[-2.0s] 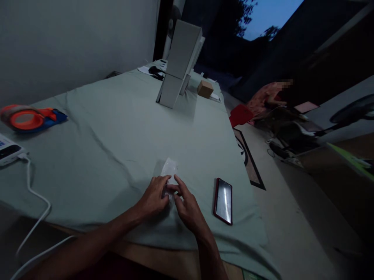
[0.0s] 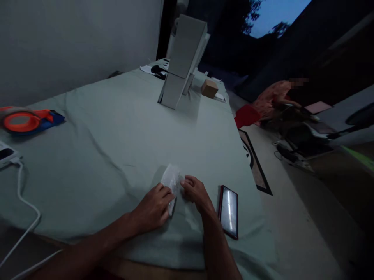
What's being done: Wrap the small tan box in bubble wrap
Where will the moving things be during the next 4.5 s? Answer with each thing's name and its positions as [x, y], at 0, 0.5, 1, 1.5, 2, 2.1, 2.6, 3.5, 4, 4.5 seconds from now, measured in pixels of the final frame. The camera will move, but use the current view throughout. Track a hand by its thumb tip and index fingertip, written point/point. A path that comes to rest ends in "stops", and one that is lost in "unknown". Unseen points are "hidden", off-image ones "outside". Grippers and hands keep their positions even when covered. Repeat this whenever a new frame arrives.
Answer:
bubble wrap sheet: [171, 184] [171, 183] [170, 197] [164, 206] [166, 196] [168, 196] [168, 194] stops
left hand: [165, 207]/[176, 202] [165, 206]/[175, 201] [161, 202]/[165, 185] [161, 203]/[163, 199] [164, 202]/[166, 178] [166, 200]/[166, 177] [168, 199]/[167, 177] [166, 190]/[165, 174] [167, 197]/[172, 191] [167, 196]/[172, 191]
right hand: [179, 180]/[180, 176] [173, 182]/[174, 181] [175, 202]/[171, 199] [170, 216]/[166, 202] [173, 192]/[172, 200] [174, 192]/[171, 197] [170, 199]/[171, 189] [171, 195]/[178, 178] [177, 184]/[180, 174] [174, 182]/[172, 176]

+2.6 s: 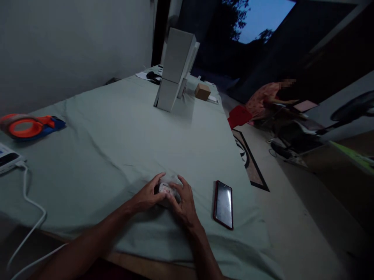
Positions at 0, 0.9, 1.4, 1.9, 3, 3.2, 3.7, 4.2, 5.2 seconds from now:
left hand: [166, 193]/[165, 174] [164, 186]/[163, 171] [165, 192]/[170, 186] [165, 192]/[170, 187] [167, 190]/[172, 175] [167, 190]/[172, 181] [167, 189]/[171, 183] [166, 190]/[171, 183] [165, 189]/[167, 184]
right hand: [168, 194]/[169, 185] [169, 190]/[175, 175] [174, 180]/[177, 172] [172, 178]/[170, 173] [172, 185]/[167, 180] [172, 188]/[167, 180] [178, 199]/[168, 188] [176, 189]/[170, 184] [174, 187]/[171, 180]

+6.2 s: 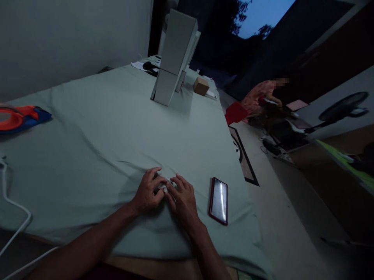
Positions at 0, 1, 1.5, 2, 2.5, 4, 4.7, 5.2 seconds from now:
small tan box: hidden hidden hidden [165, 186] [165, 185] [168, 191] [163, 203] [164, 202]
left hand: [161, 189]/[166, 183] [162, 189]/[167, 184] [162, 190]/[167, 182] [160, 190]/[163, 174] [159, 186]/[161, 174] [162, 192]/[162, 169] [163, 181]/[160, 166] [160, 176]/[158, 165]
right hand: [168, 192]/[165, 184] [170, 190]/[166, 184] [170, 190]/[165, 183] [174, 187]/[173, 178] [172, 185]/[170, 178] [177, 166]/[172, 168] [180, 166]/[178, 162] [173, 176]/[175, 179]

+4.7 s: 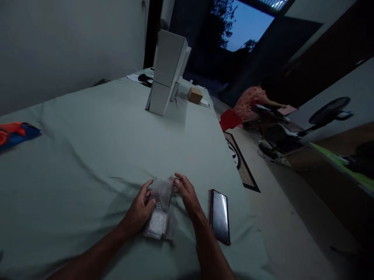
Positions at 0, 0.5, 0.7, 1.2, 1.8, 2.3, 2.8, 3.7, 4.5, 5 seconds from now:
small tan box: [158, 224] [158, 223] [162, 211] [160, 207] [159, 209] [160, 211] [161, 211] [163, 212] [200, 209] [202, 218]
bubble wrap sheet: [160, 208] [159, 212] [163, 203] [163, 196] [163, 205] [159, 203] [158, 198] [151, 227] stops
left hand: [157, 198]/[154, 180] [154, 193]/[152, 179] [156, 195]/[154, 183] [161, 204]/[159, 189] [147, 189]/[147, 188] [142, 186]/[142, 177] [152, 215]/[172, 195] [149, 235]/[161, 204] [154, 258]/[163, 212] [155, 259]/[165, 213]
right hand: [174, 181]/[173, 175] [168, 191]/[170, 194] [171, 186]/[171, 184] [170, 188]/[175, 180] [181, 194]/[182, 184] [178, 200]/[177, 187] [170, 219]/[163, 206] [169, 224]/[169, 202] [197, 212]/[202, 202] [163, 221]/[155, 210]

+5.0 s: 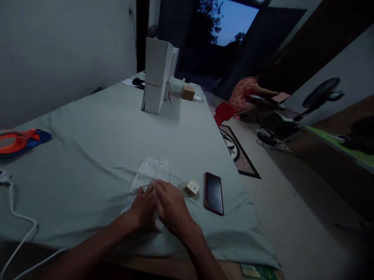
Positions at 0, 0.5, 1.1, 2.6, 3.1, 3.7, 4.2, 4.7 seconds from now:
small tan box: [192, 189] [192, 189] [192, 189] [153, 186] [153, 186] [153, 185] [155, 183] [157, 181]
bubble wrap sheet: [149, 183] [154, 186] [149, 187] [149, 187] [149, 187] [150, 181] [155, 174] [155, 171]
left hand: [160, 229]/[166, 194] [156, 224]/[161, 190] [170, 225]/[172, 201] [147, 216]/[151, 206] [136, 220]/[146, 207] [143, 201]/[147, 203] [150, 185]/[152, 184] [153, 183]/[155, 184]
right hand: [162, 194]/[155, 186] [174, 201]/[173, 197] [185, 197]/[182, 187] [158, 192]/[156, 178] [159, 193]/[157, 177] [158, 192]/[159, 176] [161, 189]/[162, 181] [162, 184]/[161, 184]

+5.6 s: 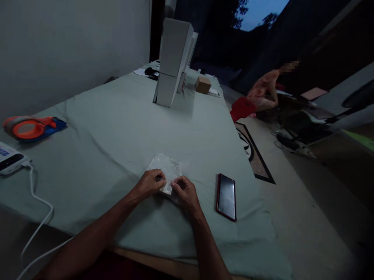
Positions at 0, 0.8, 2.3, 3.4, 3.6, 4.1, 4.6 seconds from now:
bubble wrap sheet: [165, 174] [164, 173] [167, 171] [172, 179] [172, 176] [172, 175] [171, 173]
left hand: [163, 181]/[164, 182] [153, 179]/[158, 172] [164, 180]/[164, 180] [164, 192]/[171, 190] [164, 191]/[170, 190] [164, 192]/[172, 185] [162, 192]/[170, 173]
right hand: [173, 183]/[174, 184] [167, 191]/[164, 187] [168, 196]/[165, 190] [180, 187]/[184, 178] [177, 185]/[179, 177] [175, 185]/[175, 177] [168, 194]/[168, 176]

